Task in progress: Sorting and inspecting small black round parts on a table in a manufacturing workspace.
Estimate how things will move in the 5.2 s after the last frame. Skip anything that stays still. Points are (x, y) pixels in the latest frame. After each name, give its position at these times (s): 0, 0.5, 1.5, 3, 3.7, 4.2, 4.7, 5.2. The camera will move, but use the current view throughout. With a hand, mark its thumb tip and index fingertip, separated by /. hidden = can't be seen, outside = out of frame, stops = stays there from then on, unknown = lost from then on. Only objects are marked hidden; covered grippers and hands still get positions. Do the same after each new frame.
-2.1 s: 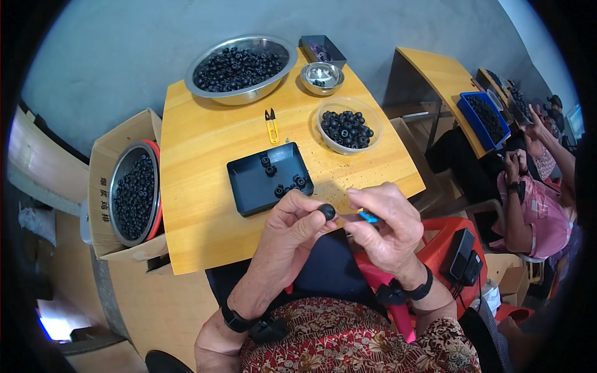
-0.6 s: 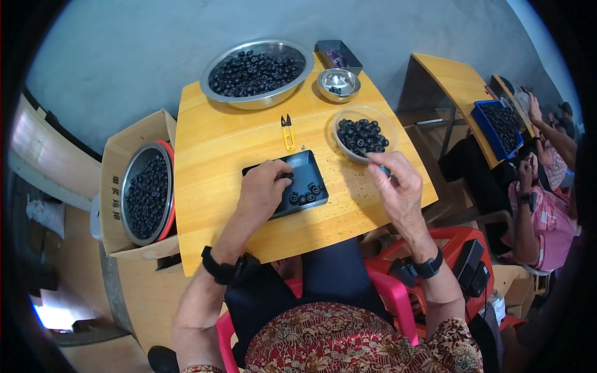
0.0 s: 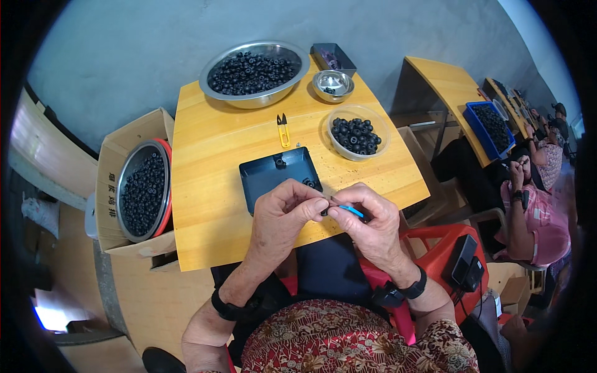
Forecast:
small blade knife with blue handle: (345, 209) (347, 218) (343, 222) (342, 229) (353, 214) (350, 213) (348, 210) (374, 138)
left hand: (323, 205)/(319, 197) (321, 216)/(322, 202) (318, 219)/(321, 212) (322, 216)/(319, 210) (322, 212)/(326, 207) (324, 214)/(328, 207) (320, 206)/(328, 205) (279, 169)/(278, 159)
right hand: (332, 215)/(331, 199) (334, 223)/(335, 203) (351, 223)/(347, 202) (340, 228)/(338, 207) (343, 222)/(338, 203) (339, 222)/(337, 208) (336, 219)/(335, 206) (368, 140)/(371, 133)

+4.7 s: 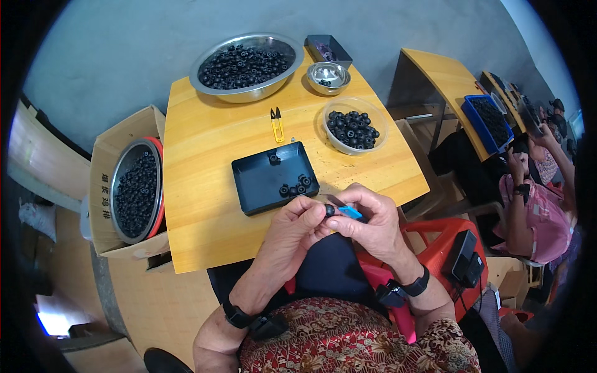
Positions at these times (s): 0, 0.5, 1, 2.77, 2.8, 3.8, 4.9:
small blade knife with blue handle: (345, 209) (370, 132) (375, 165) (353, 234) (352, 235) (343, 222) (337, 195)
black round plastic part: (274, 159) (277, 160) (295, 171) (338, 224) (338, 225) (331, 216) (345, 237)
left hand: (315, 205)/(324, 203) (272, 167)/(271, 155) (288, 183)/(286, 170) (327, 224)/(331, 213) (327, 223)/(331, 213) (321, 222)/(323, 209) (333, 234)/(324, 225)
right hand: (332, 218)/(331, 204) (365, 135)/(368, 127) (363, 169)/(363, 159) (343, 237)/(342, 215) (343, 237)/(342, 215) (354, 227)/(352, 208) (353, 213)/(347, 195)

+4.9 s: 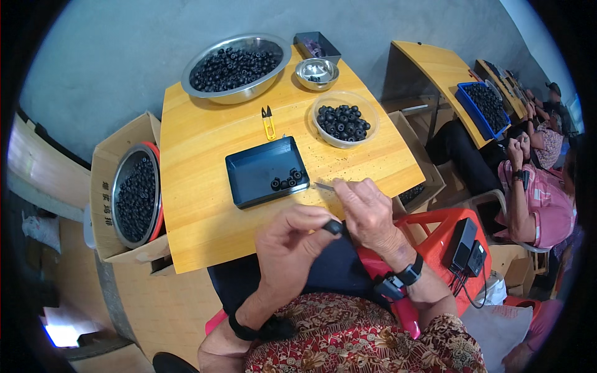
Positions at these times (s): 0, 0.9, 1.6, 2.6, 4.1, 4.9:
small blade knife with blue handle: (329, 188) (334, 213) (369, 130) (325, 182) (348, 210) (337, 223)
black round plastic part: (333, 227) (315, 211) hidden hidden hidden hidden
black round plastic part: hidden hidden hidden (302, 183) (322, 212) (331, 219)
left hand: (325, 226)/(315, 217) (305, 216)/(307, 208) (282, 173)/(282, 164) (296, 185)/(298, 180) (314, 213)/(320, 206) (322, 225)/(328, 215)
right hand: (347, 205)/(339, 187) (321, 223)/(321, 203) (356, 134)/(359, 122) (317, 186)/(311, 170) (348, 217)/(353, 203) (350, 226)/(343, 206)

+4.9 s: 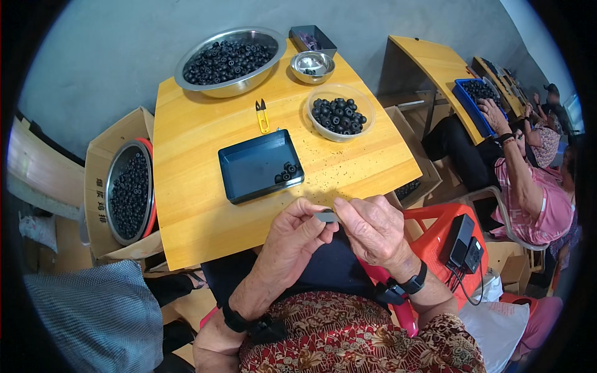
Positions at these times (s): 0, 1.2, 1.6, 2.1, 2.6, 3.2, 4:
small blade knife with blue handle: (333, 217) (341, 212) (344, 208) (342, 215) (333, 212) (359, 199) (339, 231)
black round plastic part: (327, 214) (322, 201) (325, 208) (325, 201) (317, 201) (324, 205) (322, 207)
left hand: (317, 219)/(323, 210) (313, 212)/(315, 198) (312, 209)/(319, 202) (318, 209)/(319, 196) (309, 205)/(313, 198) (314, 207)/(321, 201) (315, 213)/(320, 199)
right hand: (347, 221)/(340, 200) (331, 218)/(330, 196) (333, 215)/(330, 198) (335, 215)/(333, 198) (342, 209)/(338, 188) (345, 204)/(343, 180) (340, 224)/(339, 201)

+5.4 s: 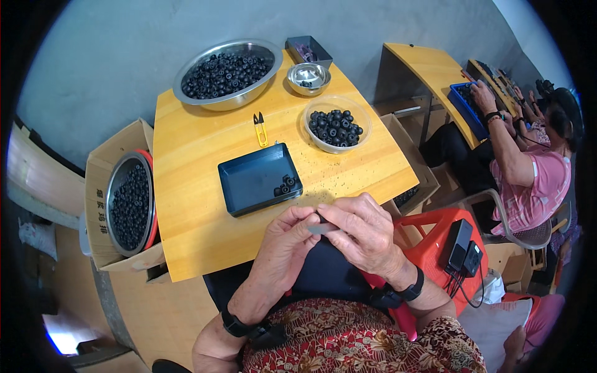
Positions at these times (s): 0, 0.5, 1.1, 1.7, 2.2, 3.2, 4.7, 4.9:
small blade knife with blue handle: (330, 228) (365, 125) (349, 171) (304, 184) (304, 182) (303, 188) (300, 201) (296, 198)
black round plastic part: hidden hidden (281, 178) (279, 179) (283, 178) (283, 181) (290, 197) (286, 196)
left hand: (311, 221)/(314, 211) (282, 180)/(283, 171) (285, 183)/(282, 175) (276, 171)/(273, 168) (273, 178)/(273, 177) (273, 184)/(276, 177) (285, 207)/(284, 197) (279, 206)/(278, 199)
right hand: (329, 228)/(325, 206) (355, 124)/(359, 111) (339, 169)/(336, 160) (295, 187)/(291, 173) (287, 189)/(285, 171) (291, 194)/(289, 176) (313, 208)/(305, 184) (312, 206)/(301, 183)

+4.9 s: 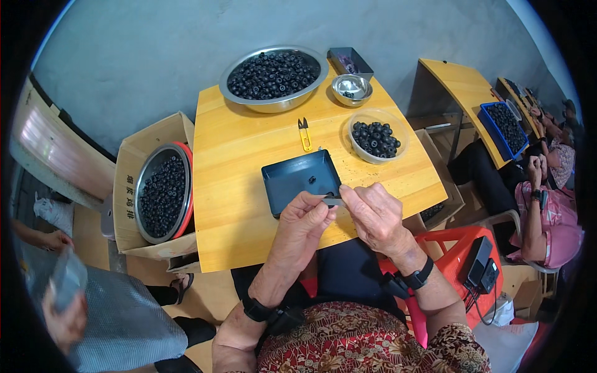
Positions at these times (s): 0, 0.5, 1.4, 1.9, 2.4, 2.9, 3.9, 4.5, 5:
small blade knife with blue handle: (339, 201) (346, 195) (364, 210) (370, 205) (362, 209) (358, 208) (373, 190) (400, 158) (368, 183)
black round plastic part: (330, 199) (338, 205) (343, 201) (346, 205) (345, 201) (348, 202) (358, 182) hidden hidden
left hand: (323, 207)/(323, 201) (330, 208)/(331, 204) (334, 206)/(335, 198) (335, 206)/(337, 197) (337, 206)/(338, 199) (341, 208)/(339, 203) (336, 197)/(338, 186) (313, 199)/(321, 188) (311, 187)/(313, 179)
right hand: (352, 210)/(346, 187) (358, 202)/(355, 183) (353, 213)/(352, 195) (353, 215)/(352, 196) (363, 213)/(363, 190) (367, 214)/(365, 188) (361, 193)/(363, 175) (391, 155)/(391, 144) (369, 190)/(366, 175)

